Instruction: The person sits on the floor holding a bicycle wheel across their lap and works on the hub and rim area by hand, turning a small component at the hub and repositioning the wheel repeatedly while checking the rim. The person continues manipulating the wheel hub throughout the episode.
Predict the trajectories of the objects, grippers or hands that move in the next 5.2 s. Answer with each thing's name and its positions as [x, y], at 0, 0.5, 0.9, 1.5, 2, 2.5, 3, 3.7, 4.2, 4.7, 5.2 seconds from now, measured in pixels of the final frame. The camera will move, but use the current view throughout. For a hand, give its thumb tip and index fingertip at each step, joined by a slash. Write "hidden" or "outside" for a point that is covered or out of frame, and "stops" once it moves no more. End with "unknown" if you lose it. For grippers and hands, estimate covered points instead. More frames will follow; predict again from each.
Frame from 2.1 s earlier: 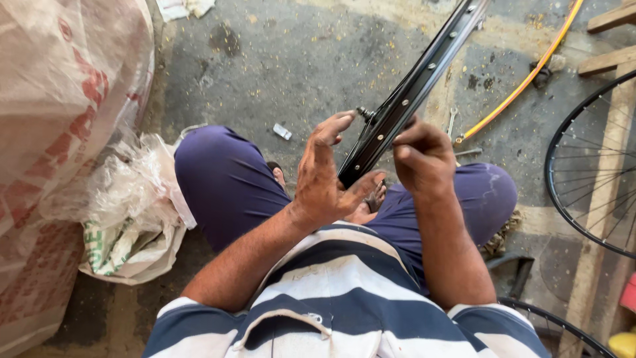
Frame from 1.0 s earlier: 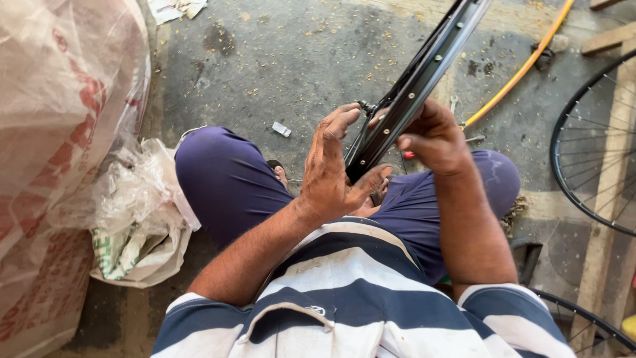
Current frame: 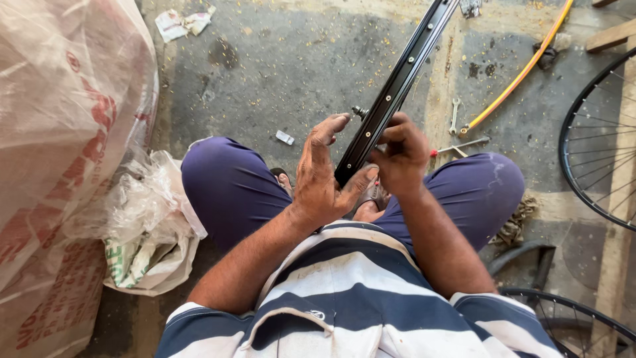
black spoked bicycle wheel: [392, 97] [387, 102] [388, 100] [397, 92] [396, 94] [403, 101] [400, 98] [402, 95] [405, 94] [409, 96] [405, 92]
left hand: [375, 171]/[340, 117] [384, 134]/[387, 88] [354, 166]/[355, 131] [368, 173]/[348, 128] [374, 178]/[331, 114] [379, 179]/[341, 112] [377, 177]/[341, 115] [378, 176]/[341, 115] [383, 173]/[348, 112] [385, 175]/[343, 111] [378, 175]/[339, 113]
right hand: [370, 147]/[390, 135] [381, 132]/[392, 118] [373, 119]/[364, 113] [354, 139]/[358, 121] [375, 155]/[381, 128] [367, 141]/[380, 120] [370, 159]/[366, 120] [366, 157]/[359, 125] [371, 132]/[390, 107] [374, 126]/[401, 139] [357, 133]/[360, 118]

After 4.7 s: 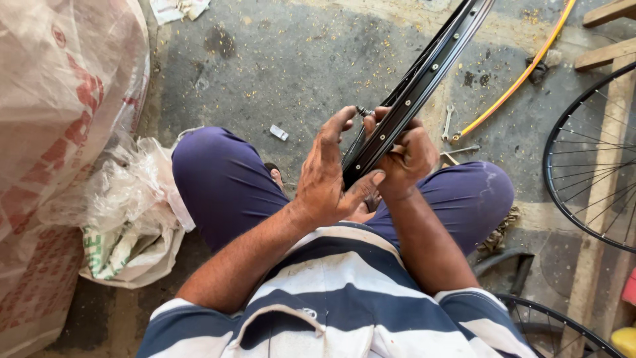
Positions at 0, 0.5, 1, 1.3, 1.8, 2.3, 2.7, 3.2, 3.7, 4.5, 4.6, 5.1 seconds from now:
black spoked bicycle wheel: [409, 99] [405, 95] [392, 104] [379, 108] [383, 109] [386, 104] [392, 98] [402, 93] [399, 91] [405, 95] stops
small round metal spoke wrench: hidden hidden hidden [384, 125] [364, 130] [370, 132] [374, 133] [379, 135] [382, 135] hidden hidden hidden
left hand: [381, 177]/[343, 109] [373, 176]/[339, 112] [386, 137]/[378, 72] [377, 122]/[380, 85] [357, 150]/[354, 123] [366, 156]/[363, 128] [367, 160]/[365, 131] [369, 160]/[367, 131] [369, 162]/[344, 120] [375, 169]/[351, 119] stops
right hand: [372, 126]/[397, 142] [353, 132]/[358, 118] [356, 146]/[361, 143] [387, 129]/[393, 111] [360, 130]/[359, 116] [357, 130]/[362, 111] [358, 149]/[366, 115] [362, 140]/[379, 130] [378, 154]/[385, 121] [368, 147]/[379, 124] [363, 152]/[369, 119] [383, 147]/[392, 134]

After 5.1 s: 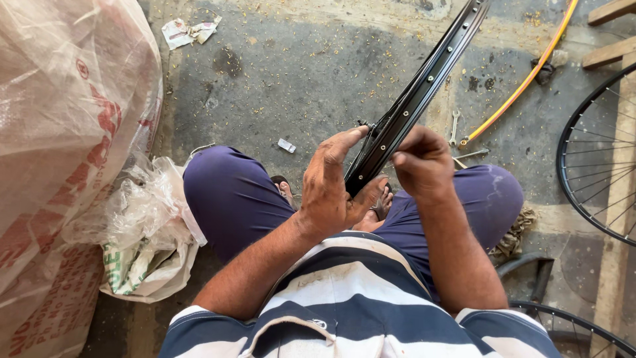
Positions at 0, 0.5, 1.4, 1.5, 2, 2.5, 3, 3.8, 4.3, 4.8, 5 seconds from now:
black spoked bicycle wheel: [407, 107] [411, 112] [418, 115] [414, 112] [398, 125] [399, 115] [398, 105] [407, 108] stops
left hand: [383, 180]/[357, 132] [387, 184]/[358, 136] [391, 188]/[364, 142] [387, 186]/[360, 139] [416, 117]/[427, 64] [371, 178]/[370, 145] [368, 181]/[362, 149] [378, 187]/[356, 142] [377, 189]/[339, 134] stops
right hand: [389, 156]/[397, 144] [393, 168]/[391, 131] [379, 150]/[383, 135] [373, 165]/[368, 137] [390, 139]/[386, 125] [371, 137]/[362, 132] [357, 173]/[362, 137] [364, 157]/[371, 136] [378, 172]/[380, 140] [373, 161]/[380, 143] [392, 162]/[395, 149]

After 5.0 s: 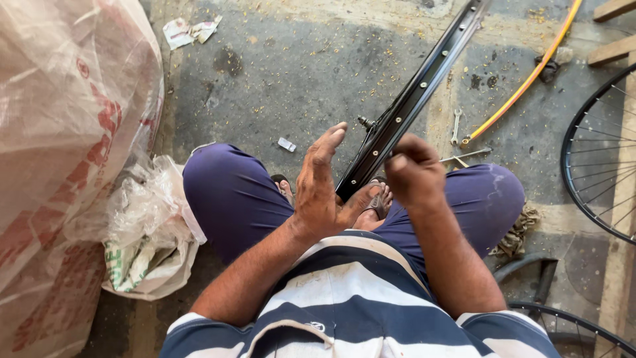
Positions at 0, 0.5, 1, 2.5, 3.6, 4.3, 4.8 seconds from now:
black spoked bicycle wheel: [403, 107] [405, 105] [408, 109] [406, 111] [389, 108] [385, 111] [388, 116]
left hand: [376, 188]/[338, 134] [378, 190]/[340, 132] [381, 190]/[341, 132] [382, 191]/[345, 133] [356, 174]/[358, 141] [360, 168]/[356, 137] [362, 171]/[359, 141]
right hand: [391, 161]/[394, 148] [368, 154]/[376, 133] [372, 144]/[375, 128] [391, 169]/[390, 147] [367, 147]/[364, 135] [361, 147]/[367, 135] [357, 139]/[363, 116]

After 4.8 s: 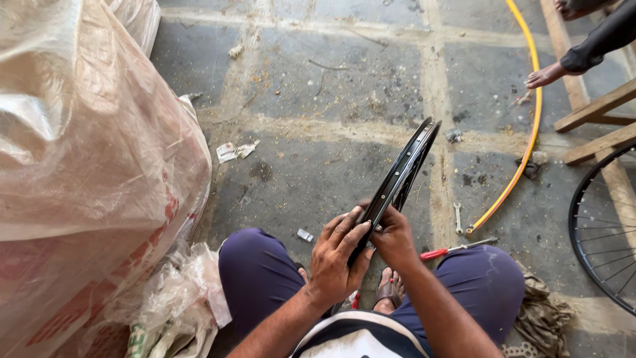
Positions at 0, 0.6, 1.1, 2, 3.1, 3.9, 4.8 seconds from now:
black spoked bicycle wheel: [388, 204] [391, 204] [396, 197] [405, 201] [380, 207] [377, 209] [320, 139]
small round metal spoke wrench: hidden hidden hidden hidden [392, 215] hidden [323, 200]
left hand: [368, 249]/[363, 223] [371, 257]/[359, 243] [378, 263]/[365, 241] [390, 276]/[356, 235] [384, 196]/[381, 174] [357, 240]/[350, 211] [274, 123]/[256, 112]
right hand: [365, 226]/[368, 206] [380, 217]/[388, 206] [383, 219]/[393, 198] [384, 224]/[401, 214] [389, 216]/[393, 201] [404, 211]/[406, 208] [319, 271]/[313, 244]

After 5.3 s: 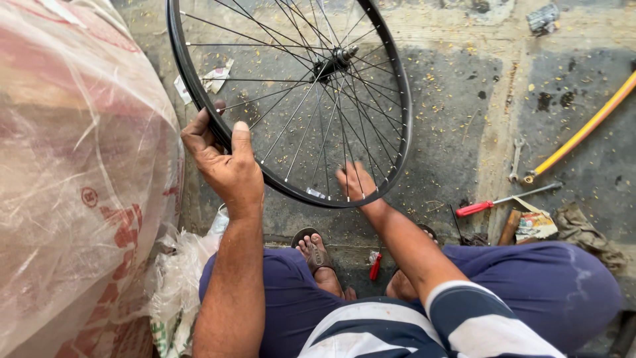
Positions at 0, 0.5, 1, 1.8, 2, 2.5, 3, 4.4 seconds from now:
black spoked bicycle wheel: [306, 70] [404, 142] [416, 238] [411, 251] [408, 246] [423, 240] [436, 248] [443, 233]
small round metal spoke wrench: [396, 161] [481, 168] [411, 263] [408, 272] [393, 269] hidden hidden hidden
left hand: [240, 118]/[207, 103] [372, 198]/[361, 180] [366, 282]/[357, 268] [370, 294]/[361, 283] [376, 298]/[368, 289] [403, 321]/[397, 312] [415, 331]/[404, 321] [424, 336]/[363, 253]
right hand: [332, 170]/[326, 157] [496, 133]/[496, 139] [390, 257]/[414, 257] [389, 272]/[409, 266] [385, 272]/[398, 265] [416, 257]/[405, 248] [416, 275]/[418, 271] [406, 254]/[443, 251]

